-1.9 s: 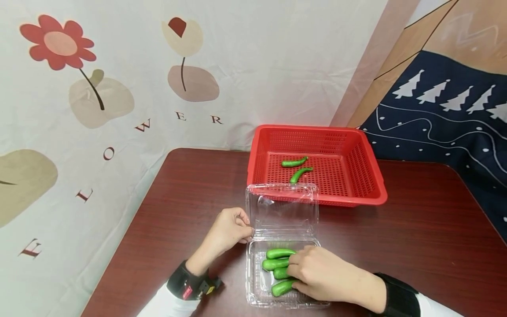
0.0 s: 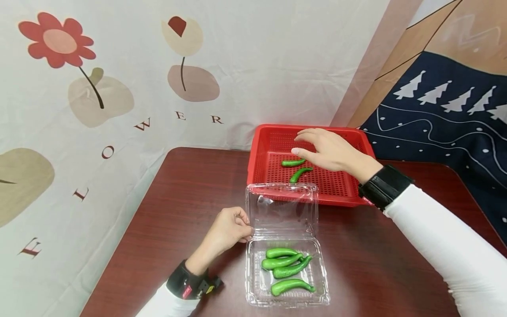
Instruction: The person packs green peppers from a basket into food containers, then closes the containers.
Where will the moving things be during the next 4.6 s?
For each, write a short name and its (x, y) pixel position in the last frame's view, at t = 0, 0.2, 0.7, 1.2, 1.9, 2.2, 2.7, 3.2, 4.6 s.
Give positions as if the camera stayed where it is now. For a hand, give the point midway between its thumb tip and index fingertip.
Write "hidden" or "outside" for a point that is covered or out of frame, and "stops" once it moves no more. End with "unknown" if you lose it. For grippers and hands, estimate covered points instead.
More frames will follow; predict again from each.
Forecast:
green pepper: (299, 173) (299, 173) (299, 173) (296, 175) (297, 174) (296, 164) (300, 150) (304, 154) (284, 238)
right hand: (298, 148) (296, 151) (300, 168) (299, 175) (303, 176) (303, 168) (308, 157) (311, 162) (292, 244)

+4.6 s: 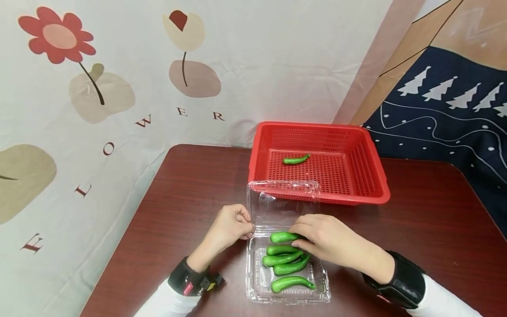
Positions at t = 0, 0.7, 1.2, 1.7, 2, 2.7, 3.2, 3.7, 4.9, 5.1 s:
green pepper: (286, 237) (283, 254) stops
green pepper: (296, 160) (296, 160) (296, 160) (296, 160) (296, 160) (296, 160) (296, 160) (296, 160) (291, 151) (288, 148)
right hand: (294, 243) (293, 261) (293, 263) (290, 250) (292, 228) (296, 170) (292, 146) (290, 153) (298, 157) (297, 153)

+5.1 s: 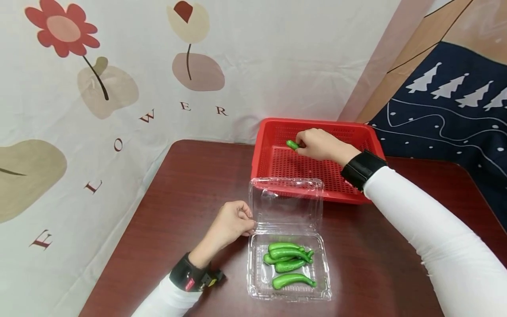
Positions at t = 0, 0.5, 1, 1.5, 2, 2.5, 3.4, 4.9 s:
green pepper: (294, 145) (295, 142) (309, 151) (311, 186) (297, 233) (294, 259) (291, 272) (324, 269)
left hand: (253, 225) (254, 225) (255, 225) (256, 225) (256, 225) (256, 225) (256, 225) (264, 225)
right hand: (300, 150) (299, 149) (308, 159) (305, 195) (295, 235) (293, 261) (293, 277) (319, 231)

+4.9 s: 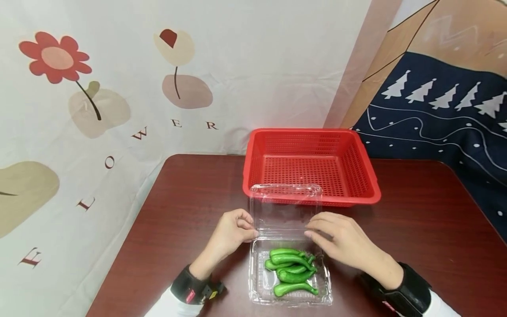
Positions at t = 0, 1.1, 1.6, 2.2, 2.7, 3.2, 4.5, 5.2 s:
clear plastic clamshell container: (288, 244) (296, 240) (297, 240) (298, 250) (297, 254) stops
left hand: (256, 232) (264, 228) (264, 225) (264, 227) (265, 228) (257, 231) (264, 275) (264, 273)
right hand: (308, 235) (332, 188) (335, 194) (344, 227) (344, 264) (342, 285) (347, 271) (341, 289)

